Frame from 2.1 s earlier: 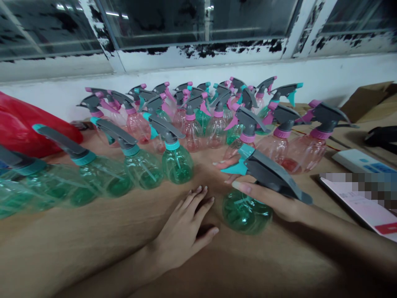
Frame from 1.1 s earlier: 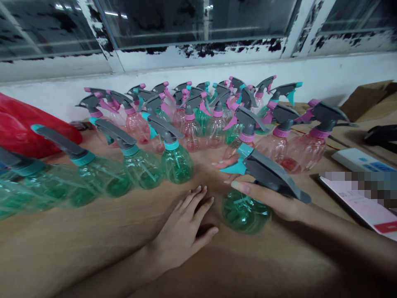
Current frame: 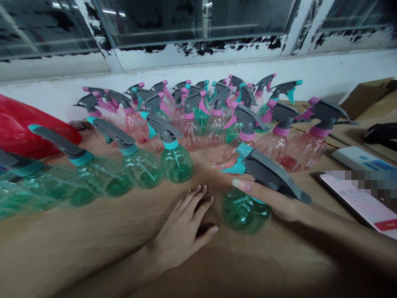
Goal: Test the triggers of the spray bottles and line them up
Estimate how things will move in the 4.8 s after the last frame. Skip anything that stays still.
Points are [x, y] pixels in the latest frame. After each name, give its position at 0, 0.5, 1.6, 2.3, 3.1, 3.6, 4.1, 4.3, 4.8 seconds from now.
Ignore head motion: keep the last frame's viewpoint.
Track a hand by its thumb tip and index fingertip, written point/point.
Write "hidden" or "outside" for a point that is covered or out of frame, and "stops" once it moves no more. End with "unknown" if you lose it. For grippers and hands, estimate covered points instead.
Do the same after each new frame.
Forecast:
green spray bottle with grey and teal trigger head: [249, 195] [248, 195] [249, 195] [248, 195] [245, 194] [244, 194] [210, 158] [208, 156] [207, 149]
right hand: [235, 185]/[222, 183] [233, 188]/[221, 167] stops

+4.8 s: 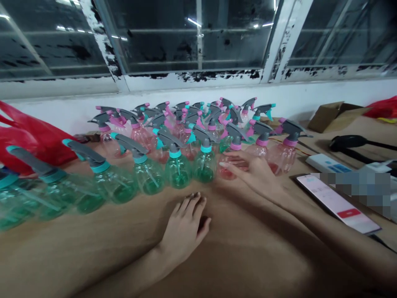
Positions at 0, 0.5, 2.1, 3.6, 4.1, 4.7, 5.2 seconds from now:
pink spray bottle with grey and pink trigger head: [232, 155] [236, 155] [278, 200] [240, 177] [241, 180] [243, 182] [243, 183]
left hand: [206, 217]/[206, 201] [215, 221]/[220, 208] [274, 238]/[253, 186] [226, 229]/[222, 202] stops
right hand: [225, 164]/[225, 155] [228, 155]/[235, 146] [260, 180]/[256, 174] [235, 169]/[228, 172] unknown

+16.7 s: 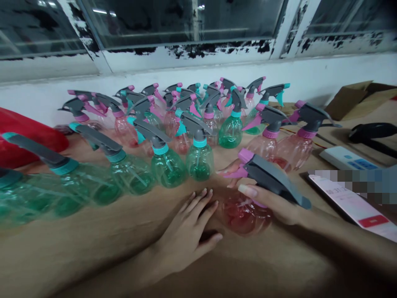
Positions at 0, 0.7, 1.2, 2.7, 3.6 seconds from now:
pink spray bottle with grey and pink trigger head: [249, 200] [250, 207] hidden [232, 149] [232, 149]
left hand: [221, 237]/[218, 205] [222, 238]/[218, 205] [221, 236]/[217, 204] [218, 232]/[217, 203] [226, 221]/[230, 200]

